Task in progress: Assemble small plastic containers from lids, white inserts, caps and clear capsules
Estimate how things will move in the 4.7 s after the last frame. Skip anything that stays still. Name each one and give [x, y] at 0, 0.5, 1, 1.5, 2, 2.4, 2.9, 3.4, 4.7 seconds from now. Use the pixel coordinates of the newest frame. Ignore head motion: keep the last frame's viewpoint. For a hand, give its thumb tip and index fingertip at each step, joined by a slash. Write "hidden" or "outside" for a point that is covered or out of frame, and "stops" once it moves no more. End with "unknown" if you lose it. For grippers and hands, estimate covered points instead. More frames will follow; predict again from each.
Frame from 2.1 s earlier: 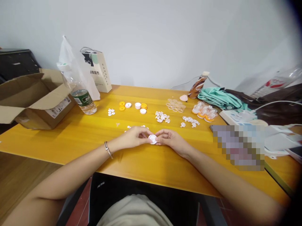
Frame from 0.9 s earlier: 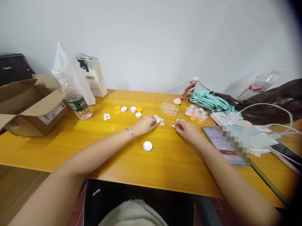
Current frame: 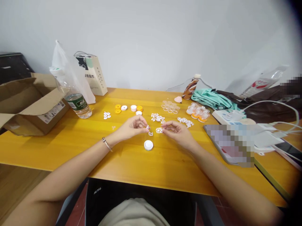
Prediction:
white plastic insert frame: [159, 131] [154, 132] [154, 132] [153, 133] [154, 134] [154, 135] [154, 133] [155, 134] [155, 128]
small white basket clip: [148, 127] [150, 131] [151, 132] [152, 132] [153, 134] [154, 135] [154, 133] [154, 134] hidden
left hand: [148, 130]/[146, 126] [152, 135]/[153, 129] [153, 136]/[155, 130] [154, 136]/[154, 132] [154, 134]/[153, 133] [156, 135]/[153, 135] [152, 133]/[154, 133] [154, 136]/[155, 133] [149, 130]/[151, 127]
right hand: [162, 130]/[163, 127] [158, 134]/[158, 129] [159, 133]/[160, 126] [156, 134]/[159, 130] [154, 136]/[156, 137] [155, 136]/[156, 138] [159, 131]/[156, 132] [157, 133]/[159, 130] [158, 130]/[159, 127]

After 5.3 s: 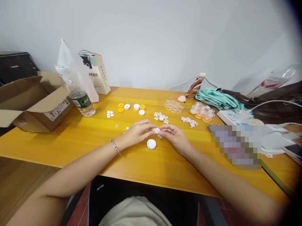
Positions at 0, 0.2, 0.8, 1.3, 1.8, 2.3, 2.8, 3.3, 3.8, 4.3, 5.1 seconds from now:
white and teal round lid: [151, 144] [151, 144] [151, 144] [151, 144] [151, 144] [152, 143] [153, 143] [155, 142] [157, 140] [156, 134] [156, 134]
white plastic insert frame: [158, 131] [157, 131] [158, 131] [157, 132] [151, 136] [152, 140] [153, 140] [156, 139] [157, 138] [155, 131] [154, 131]
clear plastic capsule: hidden hidden hidden hidden hidden hidden hidden hidden [168, 104] [151, 119] [150, 128]
left hand: [154, 132]/[158, 128] [155, 133]/[160, 129] [158, 134]/[159, 129] [158, 133]/[157, 131] [153, 135]/[155, 135] [154, 142]/[155, 141] [155, 143]/[156, 142] [162, 104]/[169, 96] [166, 104]/[168, 101] [152, 121]/[152, 115] [154, 133]/[153, 126]
right hand: [160, 132]/[160, 129] [159, 133]/[160, 128] [159, 134]/[159, 130] [160, 134]/[159, 133] [153, 147]/[155, 136] [152, 148]/[154, 142] [152, 147]/[154, 142] [157, 147]/[151, 137] [159, 147]/[153, 136] [157, 139]/[154, 130] [155, 139]/[158, 132]

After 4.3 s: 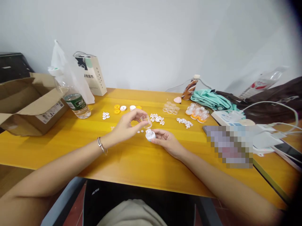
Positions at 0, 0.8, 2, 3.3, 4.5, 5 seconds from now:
white and teal round lid: [151, 136] [150, 136] [151, 140] [149, 141] [150, 143] [150, 138]
white plastic insert frame: [150, 132] [149, 133] [150, 137] [148, 137] [148, 138] [148, 132]
clear plastic capsule: [146, 121] [145, 129] [148, 135] [146, 135] [147, 137] [148, 131]
left hand: [146, 122]/[146, 117] [149, 135]/[148, 128] [146, 135]/[147, 132] [144, 135]/[148, 126] [147, 138]/[149, 136] [149, 139]/[151, 134]
right hand: [152, 141]/[149, 132] [150, 141]/[153, 134] [149, 143]/[152, 137] [150, 142]/[152, 139] [150, 145]/[152, 140] [153, 139]/[153, 134]

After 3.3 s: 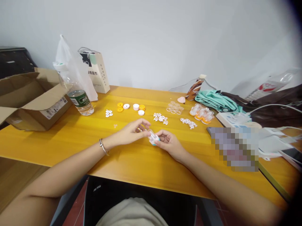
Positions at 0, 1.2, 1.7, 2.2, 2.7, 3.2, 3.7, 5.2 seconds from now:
white and teal round lid: [154, 140] [155, 142] [155, 137] [156, 138] [156, 135] [159, 137] [160, 137] [153, 137]
left hand: [148, 134]/[153, 125] [152, 137]/[153, 135] [153, 138]/[156, 133] [156, 137]/[155, 135] [157, 135]/[154, 133] [157, 138]/[156, 134] [159, 139]/[157, 133] [156, 142]/[148, 136]
right hand: [154, 142]/[156, 138] [154, 144]/[156, 139] [158, 139]/[158, 133] [158, 138]/[153, 139] [159, 133]/[153, 138] [161, 131]/[154, 138] [157, 131]/[156, 139] [152, 133]/[149, 135]

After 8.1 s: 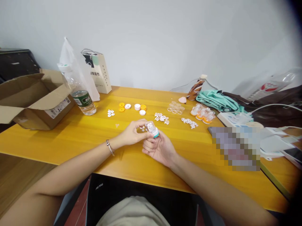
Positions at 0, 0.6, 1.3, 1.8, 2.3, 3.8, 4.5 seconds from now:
right hand: [154, 127]/[155, 140] [158, 127]/[152, 133] [158, 126]/[150, 132] [158, 127]/[151, 131] [158, 127]/[150, 130] [156, 126]/[151, 139] [157, 126]/[152, 134]

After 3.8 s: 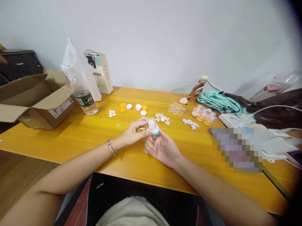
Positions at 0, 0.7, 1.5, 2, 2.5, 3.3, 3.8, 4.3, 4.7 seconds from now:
white and teal round lid: [155, 132] [155, 132] [154, 131] [154, 141] [153, 141] [148, 133] [149, 129] [153, 130] [178, 115]
white plastic insert frame: [153, 126] [153, 126] [150, 127] [149, 142] [148, 143] [142, 133] [146, 124] hidden hidden
clear plastic capsule: [152, 125] [152, 125] [149, 126] [148, 142] [147, 143] [141, 133] [145, 123] [150, 129] [183, 115]
left hand: [153, 132]/[156, 131] [154, 131]/[154, 130] [152, 134]/[155, 125] [155, 147]/[145, 140] [155, 147]/[144, 142] [149, 136]/[140, 135] [147, 129]/[146, 120] [151, 133]/[156, 126] [151, 134]/[156, 122]
right hand: [157, 126]/[152, 139] [158, 126]/[154, 134] [157, 125]/[150, 131] [153, 131]/[151, 142] [155, 134]/[148, 142] [150, 135]/[146, 136] [152, 130]/[150, 125] [155, 127]/[152, 125] [185, 110]/[178, 113]

